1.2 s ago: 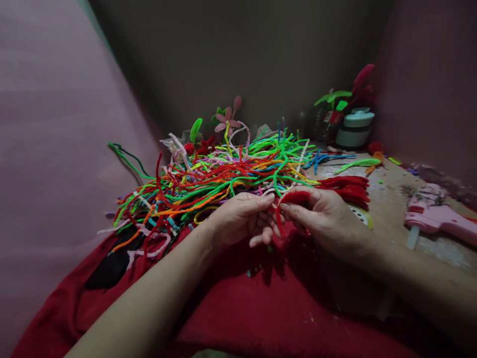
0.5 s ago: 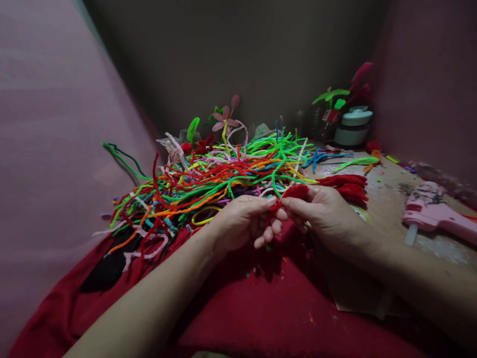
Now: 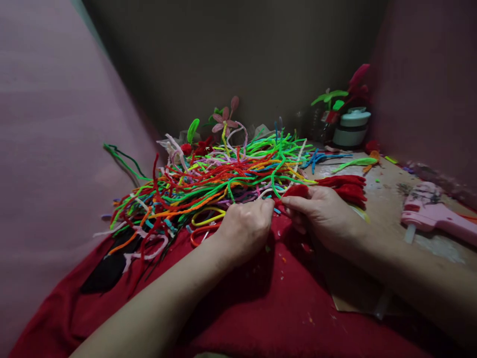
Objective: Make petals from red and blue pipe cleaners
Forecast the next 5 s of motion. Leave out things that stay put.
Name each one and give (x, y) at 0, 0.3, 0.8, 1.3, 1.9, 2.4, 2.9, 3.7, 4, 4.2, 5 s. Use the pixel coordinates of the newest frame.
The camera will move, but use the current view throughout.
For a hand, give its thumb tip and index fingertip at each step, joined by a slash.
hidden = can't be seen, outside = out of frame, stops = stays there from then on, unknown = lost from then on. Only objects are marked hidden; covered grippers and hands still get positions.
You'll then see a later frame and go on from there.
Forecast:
red pipe cleaner petal: (292, 193) (289, 191) (287, 194) (284, 194) (280, 189) (272, 157) (321, 158) (343, 165) stops
left hand: (333, 213)/(334, 215) (338, 214)/(338, 219) (348, 211)/(349, 224) (345, 213)/(342, 228) (352, 214)/(348, 225) (351, 196)/(345, 208) (395, 177)/(388, 186) (414, 195)/(407, 191) (410, 192)/(410, 194) (409, 191)/(406, 194) (410, 189)/(405, 193)
right hand: (349, 198)/(361, 212) (348, 191)/(351, 198) (358, 181)/(354, 189) (356, 183)/(351, 190) (357, 178)/(354, 183) (369, 186)/(353, 185) (338, 247)/(342, 259) (314, 285)/(322, 281) (313, 285)/(322, 279) (314, 281)/(322, 276) (309, 283)/(320, 281)

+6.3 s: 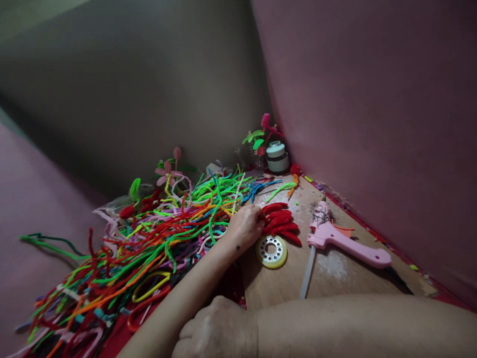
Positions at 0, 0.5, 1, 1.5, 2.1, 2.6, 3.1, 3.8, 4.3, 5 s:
bunch of red pipe cleaner petals: (279, 221) (279, 221) (279, 220) (277, 219) (276, 218) (276, 217) (279, 218) (281, 217) (279, 217) (276, 211)
left hand: (330, 219)/(332, 220) (327, 214)/(325, 213) (325, 212)/(325, 212) (322, 210)/(323, 212) (326, 204)/(321, 212) (324, 201)/(318, 209) (335, 216)/(332, 216) (344, 224)/(339, 223) (337, 224)/(336, 228) (335, 216)/(333, 212)

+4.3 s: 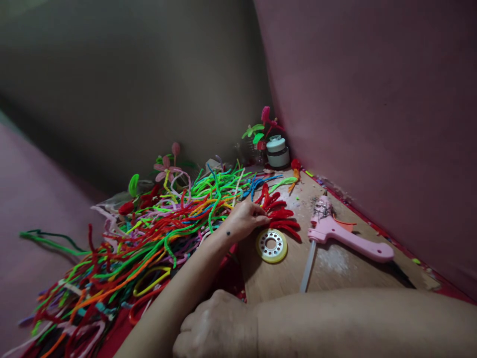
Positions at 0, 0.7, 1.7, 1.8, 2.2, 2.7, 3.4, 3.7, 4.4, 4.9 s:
long red pipe cleaner: hidden hidden hidden hidden hidden hidden (117, 263) (91, 274) (111, 207) (101, 330)
bunch of red pipe cleaner petals: (279, 212) (275, 206) (268, 240) stops
left hand: (337, 219)/(336, 223) (335, 211)/(333, 207) (253, 216)/(257, 218) (243, 223)/(246, 226) (242, 239)/(241, 239) (243, 244)/(243, 243) (254, 247)/(246, 239) (251, 243)/(244, 230) (206, 233)/(206, 230) (179, 247)/(206, 247)
right hand: outside outside outside (232, 349)/outside (242, 274)/(242, 279) (249, 238)/(253, 243) (238, 214)/(243, 214) (213, 202)/(219, 204) (226, 158)/(240, 162) (226, 279)/(244, 288)

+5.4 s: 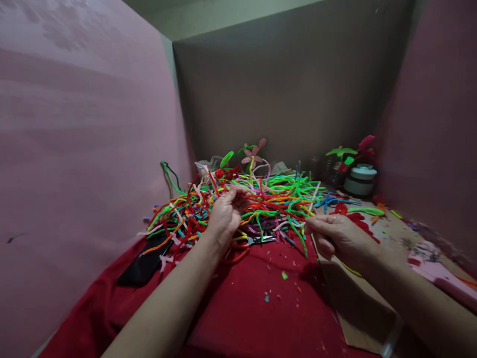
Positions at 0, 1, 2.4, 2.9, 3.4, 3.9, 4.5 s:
long red pipe cleaner: (277, 206) (294, 181) (343, 196) (348, 192) (344, 190) (343, 192) (343, 194)
left hand: (303, 183)/(307, 190) (305, 188)/(307, 189) (361, 231)/(358, 217) (373, 247)/(366, 251) (371, 243)/(369, 232) (373, 240)/(372, 248) (372, 242)/(363, 248)
right hand: (373, 218)/(377, 236) (414, 208)/(389, 200) (393, 212)/(392, 216) (395, 213)/(395, 216) (388, 216)/(387, 219) (390, 216)/(390, 218) (389, 214)/(390, 217)

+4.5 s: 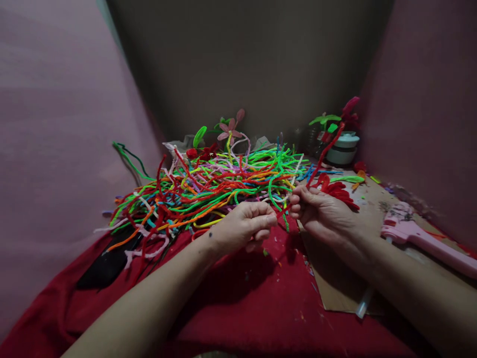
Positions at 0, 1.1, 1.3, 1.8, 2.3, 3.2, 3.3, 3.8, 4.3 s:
long red pipe cleaner: (316, 169) (276, 189) (271, 180) (273, 184) (277, 183) (277, 178) (276, 178) (258, 181) (259, 183)
left hand: (348, 218)/(339, 226) (327, 189)/(334, 195) (310, 179)/(315, 185) (323, 184)/(331, 189) (317, 183)/(324, 189) (304, 181)/(312, 185) (305, 179)/(312, 182) (285, 227)/(284, 231) (282, 235)/(282, 234)
right hand: (367, 186)/(369, 189) (366, 185)/(369, 184) (379, 175)/(382, 173) (379, 173)/(374, 175) (387, 171)/(377, 169) (385, 170)/(384, 173) (384, 170)/(384, 173) (373, 182)/(370, 178) (371, 187)/(368, 186)

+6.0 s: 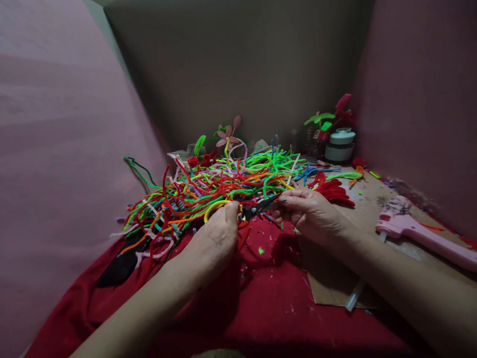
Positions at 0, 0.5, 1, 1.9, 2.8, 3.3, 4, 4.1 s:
scissors with yellow and red handles: (244, 212) (247, 211) (249, 212) (212, 233) stops
left hand: (301, 217)/(304, 225) (301, 216)/(305, 222) (303, 214)/(307, 222) (305, 182)/(310, 187) (347, 207)/(339, 209) (335, 197)/(334, 202) (343, 204)/(341, 202) (340, 201)/(338, 202)
right hand: (348, 200)/(348, 199) (349, 201)/(346, 201) (348, 201)/(348, 199) (358, 186)/(360, 184) (337, 208)/(344, 219) (341, 200)/(338, 200) (339, 207)/(341, 209) (337, 209)/(336, 214)

